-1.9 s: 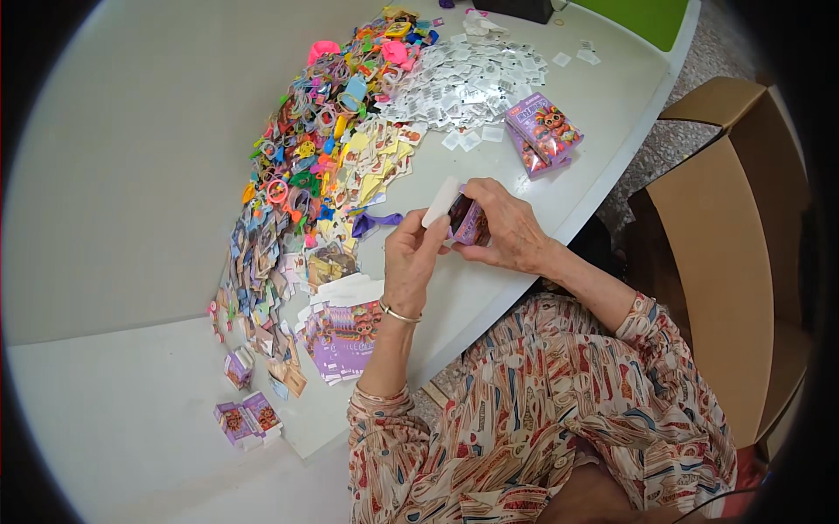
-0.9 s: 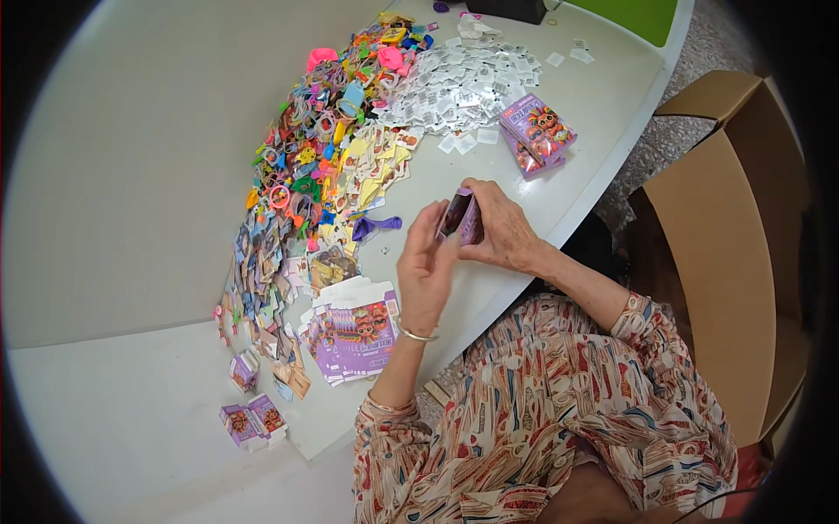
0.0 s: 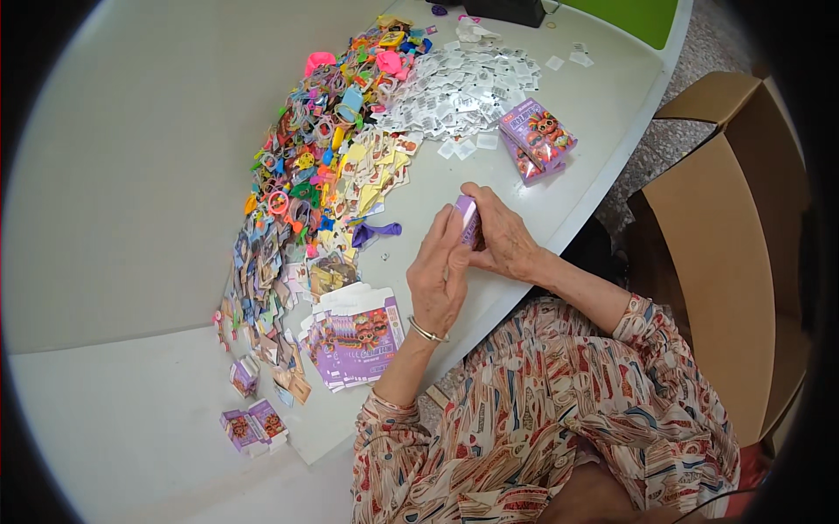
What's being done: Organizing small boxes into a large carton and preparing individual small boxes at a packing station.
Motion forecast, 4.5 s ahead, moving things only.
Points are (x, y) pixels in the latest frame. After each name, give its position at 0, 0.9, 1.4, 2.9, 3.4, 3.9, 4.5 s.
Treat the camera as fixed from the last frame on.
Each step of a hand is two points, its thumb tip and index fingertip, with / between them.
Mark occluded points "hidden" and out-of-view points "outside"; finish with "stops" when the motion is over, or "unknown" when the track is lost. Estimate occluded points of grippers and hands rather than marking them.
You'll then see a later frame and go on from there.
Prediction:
left hand: (464, 243)/(454, 212) (476, 240)/(471, 217) (461, 247)/(450, 217) (457, 231)/(450, 209) (457, 241)/(455, 210) (457, 255)/(462, 216) (458, 256)/(457, 228)

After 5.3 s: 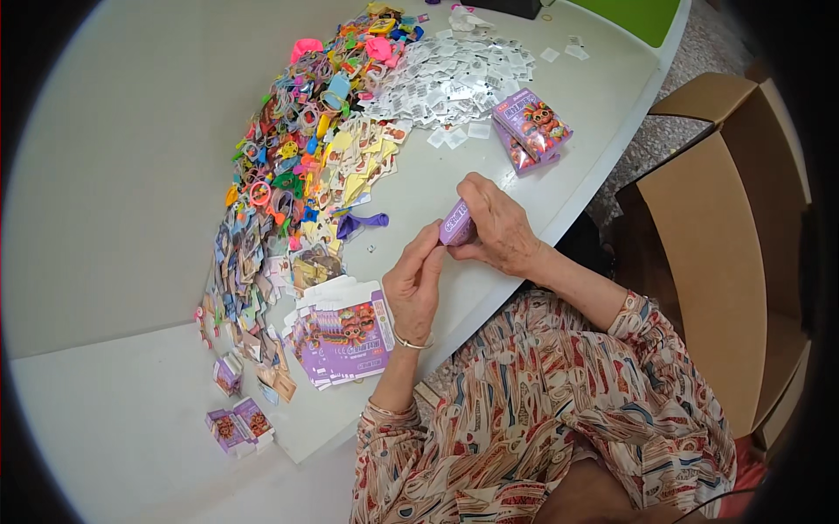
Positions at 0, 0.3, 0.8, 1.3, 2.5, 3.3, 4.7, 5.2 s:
purple cartoon-printed small box: (458, 224) (460, 224) (462, 221) (465, 217) (533, 123) stops
purple cartoon-printed small box: (358, 329) (358, 329) (358, 329) (358, 329) (370, 318) (361, 298) (446, 244) (453, 254)
left hand: (440, 251)/(437, 227) (447, 253)/(444, 227) (455, 252)/(448, 226) (460, 247)/(451, 221) (377, 321)/(340, 308) (343, 296)/(336, 283) (423, 266)/(408, 231) (445, 280)/(427, 228)
right hand: (461, 249)/(462, 185) (460, 250)/(462, 183) (461, 242)/(467, 182) (460, 248)/(469, 179) (432, 308)/(429, 257) (385, 307)/(384, 274) (455, 277)/(447, 233) (467, 290)/(462, 243)

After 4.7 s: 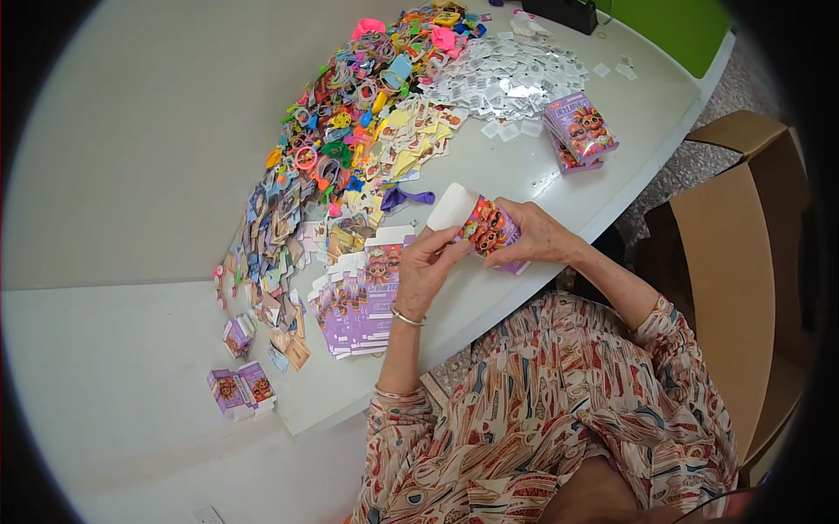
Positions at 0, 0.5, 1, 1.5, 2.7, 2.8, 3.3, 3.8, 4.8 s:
purple cartoon-printed small box: (488, 229) (493, 239) (491, 234) (491, 237) (493, 243) (492, 243) (496, 237) (494, 237) (511, 194)
left hand: (463, 248)/(453, 212) (482, 263)/(472, 211) (460, 227)/(458, 209) (459, 232)/(461, 217) (468, 229)/(470, 208) (467, 232)/(467, 209) (466, 245)/(460, 222) (465, 245)/(465, 224) (401, 207)/(399, 190)
right hand: (492, 262)/(489, 220) (502, 276)/(502, 232) (497, 267)/(503, 220) (499, 272)/(502, 223) (502, 276)/(500, 227) (502, 276)/(501, 228) (502, 269)/(502, 222) (501, 271)/(501, 223) (507, 227)/(517, 165)

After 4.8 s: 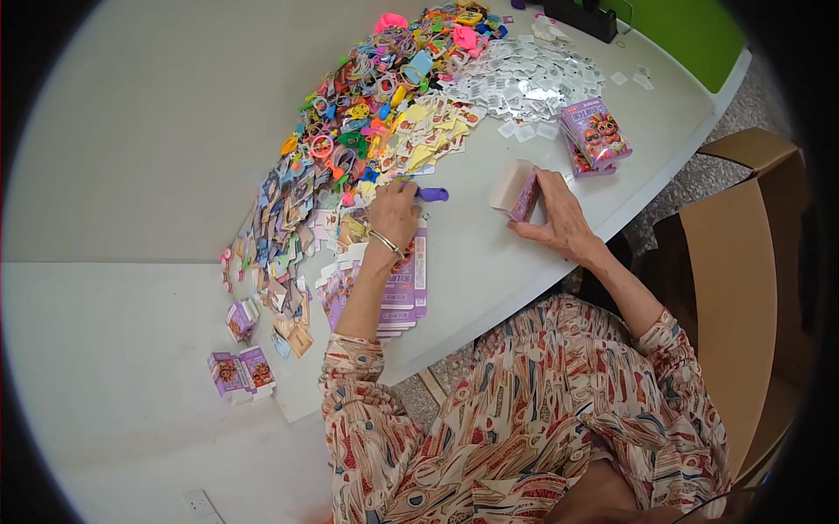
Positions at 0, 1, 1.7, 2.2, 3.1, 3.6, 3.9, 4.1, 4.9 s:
purple cartoon-printed small box: (522, 194) (516, 206) (519, 211) (522, 204) (501, 211) (494, 206) (493, 216) (475, 242) (495, 200)
purple balloon: (426, 194) (460, 187) (469, 213) stops
small white sachet: hidden hidden (512, 129) (495, 136) hidden hidden hidden hidden hidden
small cartoon sticker: hidden hidden hidden hidden (403, 146) (407, 157) (419, 163) (430, 166) hidden
left hand: (412, 202)/(410, 185) (444, 185)/(450, 179) (515, 139)/(500, 134) (494, 143)/(489, 145) (413, 157)/(408, 156) (393, 151)/(398, 147) (404, 157)/(409, 155) (417, 160)/(421, 159) (464, 197)/(466, 186)
right hand: (516, 227)/(529, 166) (513, 235)/(529, 177) (516, 240)/(529, 182) (513, 237)/(531, 179) (497, 238)/(517, 183) (494, 233)/(510, 180) (493, 241)/(498, 180) (488, 262)/(473, 207) (493, 227)/(500, 163)

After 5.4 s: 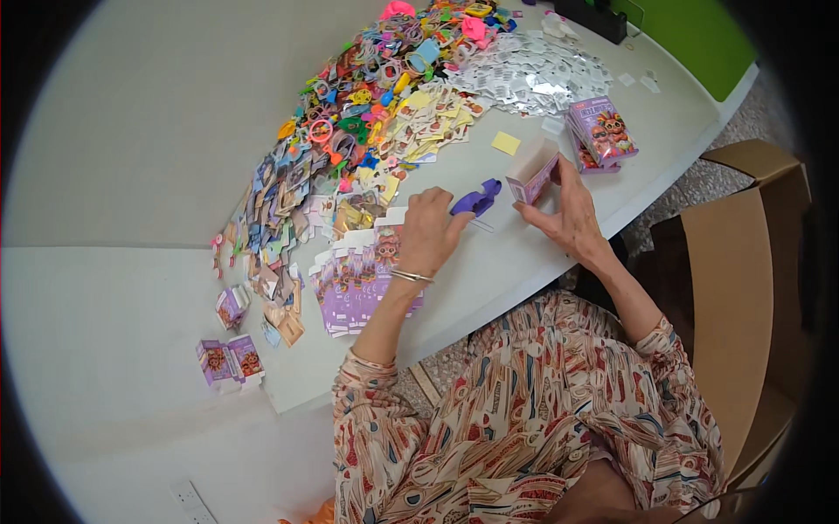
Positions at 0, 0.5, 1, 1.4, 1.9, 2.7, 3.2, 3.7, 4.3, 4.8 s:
purple cartoon-printed small box: (535, 176) (534, 187) (506, 195) (495, 203) (497, 204) (497, 207) (543, 181) (538, 187) (511, 212) (513, 218)
purple balloon: (476, 200) (476, 200) (476, 200) (476, 200) (476, 200) (476, 200) (481, 201) (455, 181) (510, 171) (526, 184)
glossy picture card: hidden hidden (341, 196) (349, 152) (438, 175) (486, 193) (536, 164) (528, 172) hidden hidden
left hand: (465, 217)/(452, 199) (410, 195)/(389, 174) (346, 204)/(336, 195) (325, 157)/(323, 155) (401, 167)/(395, 169) (406, 134)/(398, 127) (464, 228)/(465, 198) (450, 202)/(453, 192) (489, 197)/(490, 181) (501, 203)/(499, 193)
right hand: (525, 206)/(553, 149) (524, 217)/(550, 163) (496, 226)/(519, 169) (495, 229)/(512, 176) (497, 230)/(517, 177) (495, 236)/(516, 183) (529, 207)/(565, 157) (528, 216)/(559, 164) (509, 242)/(532, 186) (510, 244)/(533, 193)

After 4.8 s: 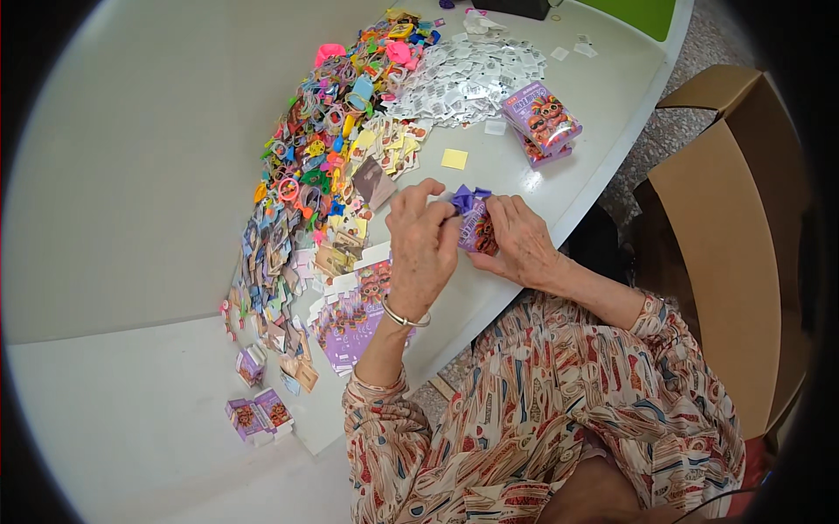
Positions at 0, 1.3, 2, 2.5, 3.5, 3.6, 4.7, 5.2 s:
left hand: (455, 222)/(450, 213) (454, 227)/(451, 196) (451, 224)/(450, 209) (450, 233)/(444, 220) (466, 219)/(460, 209) (462, 218)/(457, 208) (476, 234)/(466, 205) (472, 232)/(469, 210)
right hand: (482, 255)/(489, 200) (487, 259)/(489, 195) (486, 258)/(488, 193) (483, 256)/(489, 183) (486, 260)/(491, 189) (487, 260)/(492, 190) (483, 257)/(480, 196) (480, 257)/(484, 198)

